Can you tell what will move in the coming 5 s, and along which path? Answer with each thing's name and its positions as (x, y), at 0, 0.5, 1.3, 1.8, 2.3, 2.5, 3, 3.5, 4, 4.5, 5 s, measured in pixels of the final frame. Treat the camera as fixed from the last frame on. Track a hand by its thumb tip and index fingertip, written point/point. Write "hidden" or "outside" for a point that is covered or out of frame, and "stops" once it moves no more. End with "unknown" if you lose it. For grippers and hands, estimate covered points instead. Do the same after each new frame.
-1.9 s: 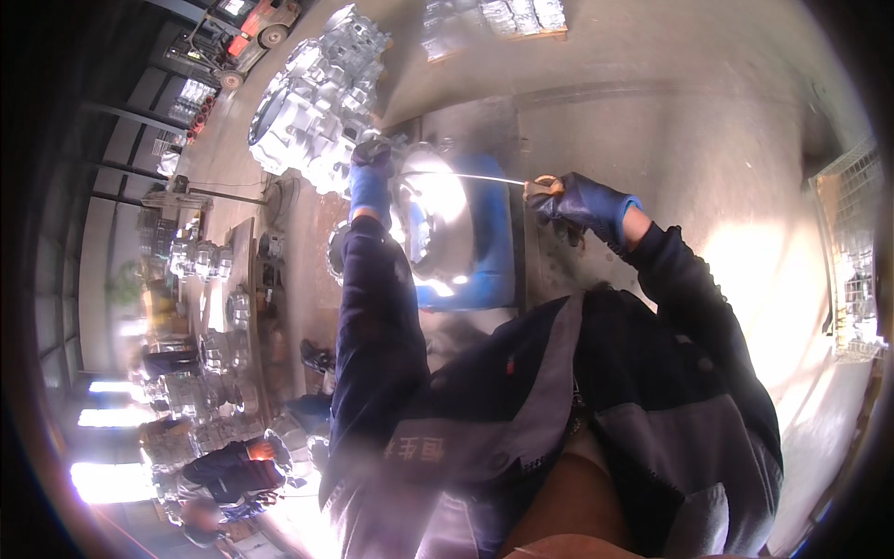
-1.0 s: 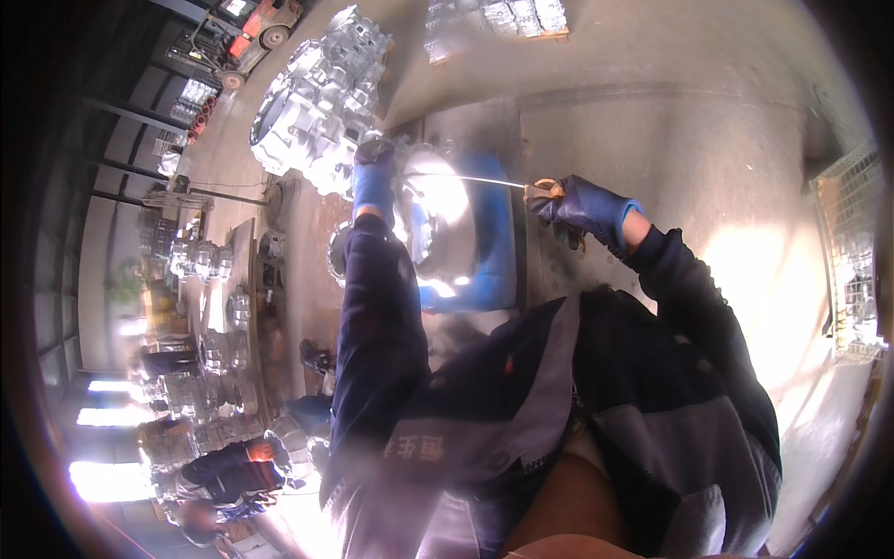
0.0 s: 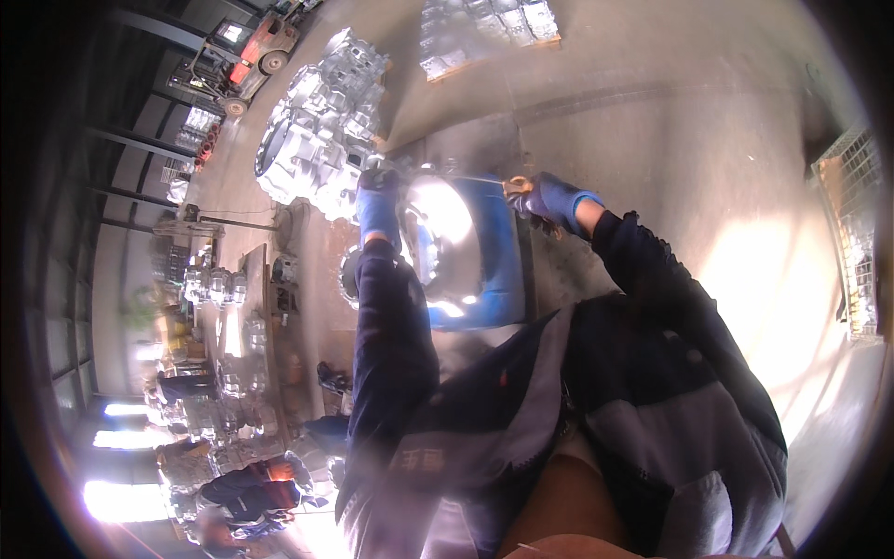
long thin file with orange handle: (486, 179) (496, 172) (491, 177) (495, 186) (500, 191) (507, 187) (504, 195) (508, 205) (513, 210) (515, 213) (522, 210)
right hand: (517, 209)/(513, 201) (515, 192)/(520, 196) (514, 197)/(512, 200) (517, 200)/(516, 206) (523, 198)/(523, 211) (523, 206)/(525, 217) (526, 213)/(526, 217) (531, 219)/(528, 224) (536, 226)/(531, 226) (535, 229)/(531, 223) (545, 236)/(544, 232)

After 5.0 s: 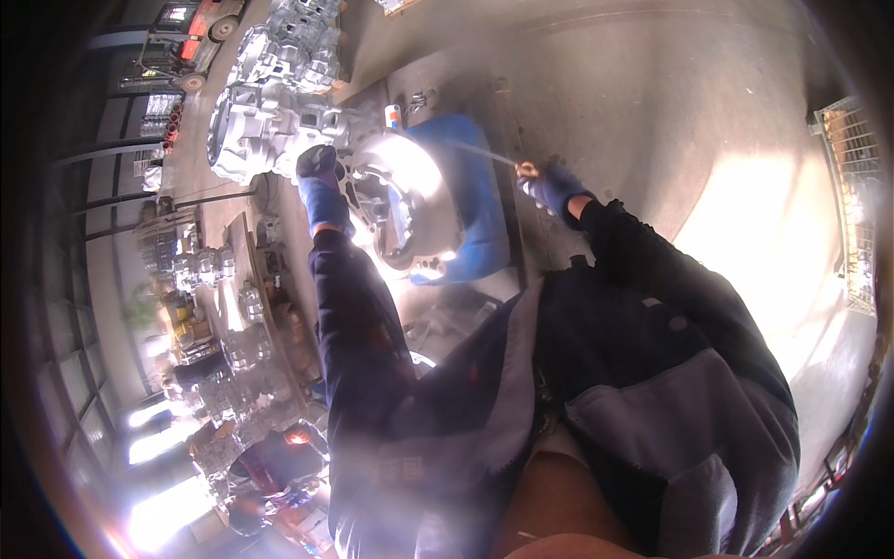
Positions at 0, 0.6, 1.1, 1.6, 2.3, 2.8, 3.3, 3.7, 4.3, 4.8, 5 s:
long thin file with orange handle: (494, 157) (501, 177) (507, 197) (518, 227) (526, 233) (526, 251) (517, 224) (479, 228) (461, 200) (461, 167) (451, 177)
right hand: (522, 185)/(521, 178) (526, 201)/(526, 193) (538, 218)/(537, 209) (547, 244)/(548, 235) (568, 261)/(568, 248) (578, 275)/(570, 260) (574, 264)/(560, 247) (560, 253)/(542, 234) (530, 213)/(522, 212) (512, 200)/(499, 183) (506, 210)/(495, 197)

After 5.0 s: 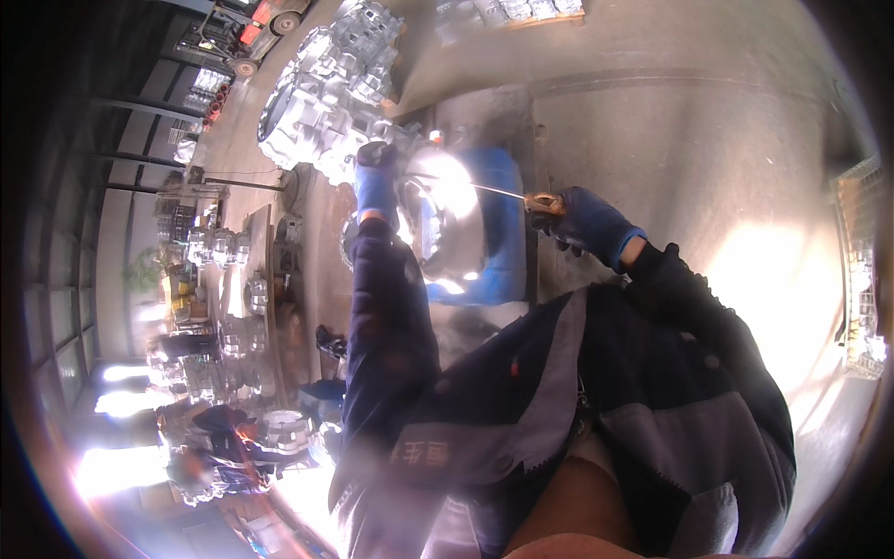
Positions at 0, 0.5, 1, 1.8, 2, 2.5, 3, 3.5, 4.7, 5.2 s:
long thin file with orange handle: (496, 191) (501, 192) (488, 170) (499, 148) (494, 151) (505, 153) (505, 163) (508, 167) (506, 169) (505, 146)
right hand: (540, 229)/(531, 217) (545, 222)/(532, 209) (540, 204)/(522, 190) (529, 172)/(524, 172) (526, 178)/(523, 176) (520, 174)/(521, 176) (534, 188)/(529, 189) (537, 195)/(534, 199) (533, 193)/(532, 194) (540, 191)/(529, 186)

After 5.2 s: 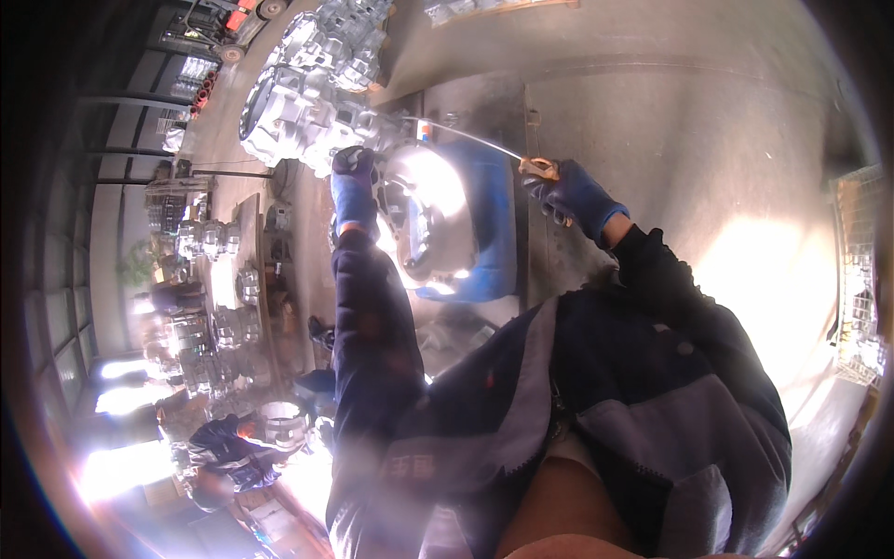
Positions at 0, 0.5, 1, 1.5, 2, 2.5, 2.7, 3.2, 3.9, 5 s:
long thin file with orange handle: (494, 147) (496, 206) (486, 196) (486, 192) (477, 168) (486, 149) (488, 144) (481, 154) (496, 156) (499, 167)
right hand: (531, 195)/(519, 189) (540, 223)/(533, 230) (537, 217)/(522, 211) (532, 219)/(518, 212) (528, 202)/(513, 190) (518, 184)/(512, 176) (520, 175)/(512, 171) (516, 177)/(512, 183) (520, 179)/(516, 181) (524, 190)/(521, 193)

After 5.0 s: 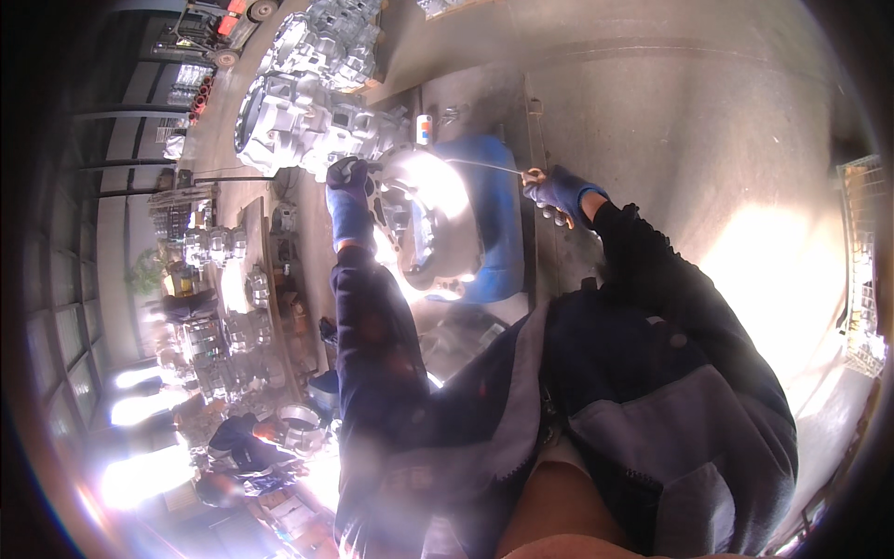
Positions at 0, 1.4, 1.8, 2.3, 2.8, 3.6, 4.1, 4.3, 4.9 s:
long thin file with orange handle: (500, 168) (514, 190) (505, 176) (512, 162) (507, 180) (533, 261) (533, 216) (542, 251) (565, 187)
right hand: (527, 191)/(524, 193) (542, 214)/(540, 212) (536, 205)/(533, 197) (533, 203)/(529, 193) (533, 208)/(528, 196) (593, 277)/(578, 265) (565, 224)/(570, 229) (600, 241)/(593, 245) (613, 196)/(610, 198)

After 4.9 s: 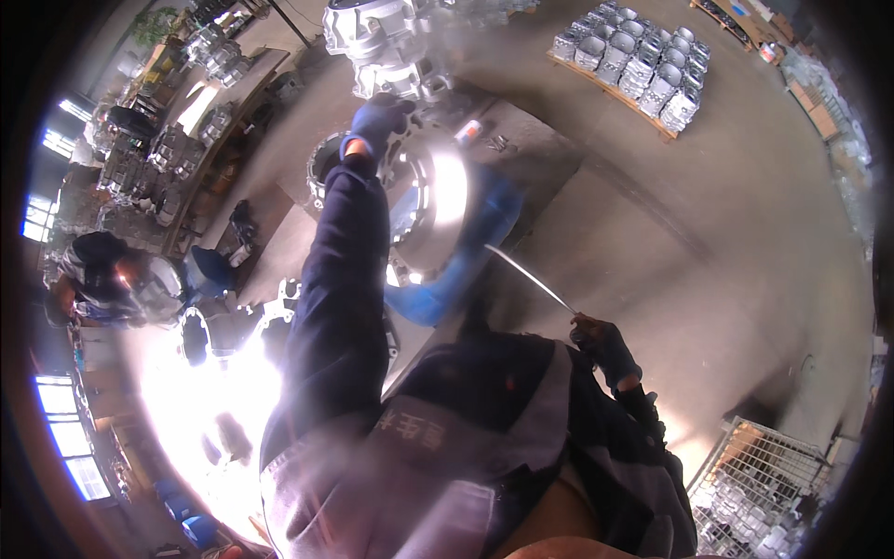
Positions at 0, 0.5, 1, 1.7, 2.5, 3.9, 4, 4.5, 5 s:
long thin file with orange handle: (548, 289) (479, 184) (531, 236) (584, 278) (569, 278) (565, 245) (560, 234) (546, 214) (585, 258)
wide round aluminum housing: (407, 203) (396, 225) (408, 240) (399, 238) (319, 151) (327, 158) stops
tall aluminum housing with flanged rim: (296, 333) (296, 333) (296, 333) (296, 333) (296, 333) (296, 333) (296, 333) (292, 335) (316, 252)
left hand: (411, 107)/(406, 107) (299, 226)/(311, 214) (324, 263)/(331, 263) (448, 284)/(444, 274) (294, 150)/(299, 145) (383, 197)/(365, 183) (366, 244)/(343, 231) (291, 288)/(286, 281) (296, 259)/(300, 252)
right hand: (577, 326)/(570, 324) (497, 220)/(512, 220) (562, 270)/(564, 270) (602, 329)/(600, 323) (579, 297)/(579, 302) (595, 273)/(594, 277) (593, 267)/(592, 270) (560, 253)/(560, 251) (587, 304)/(587, 297)

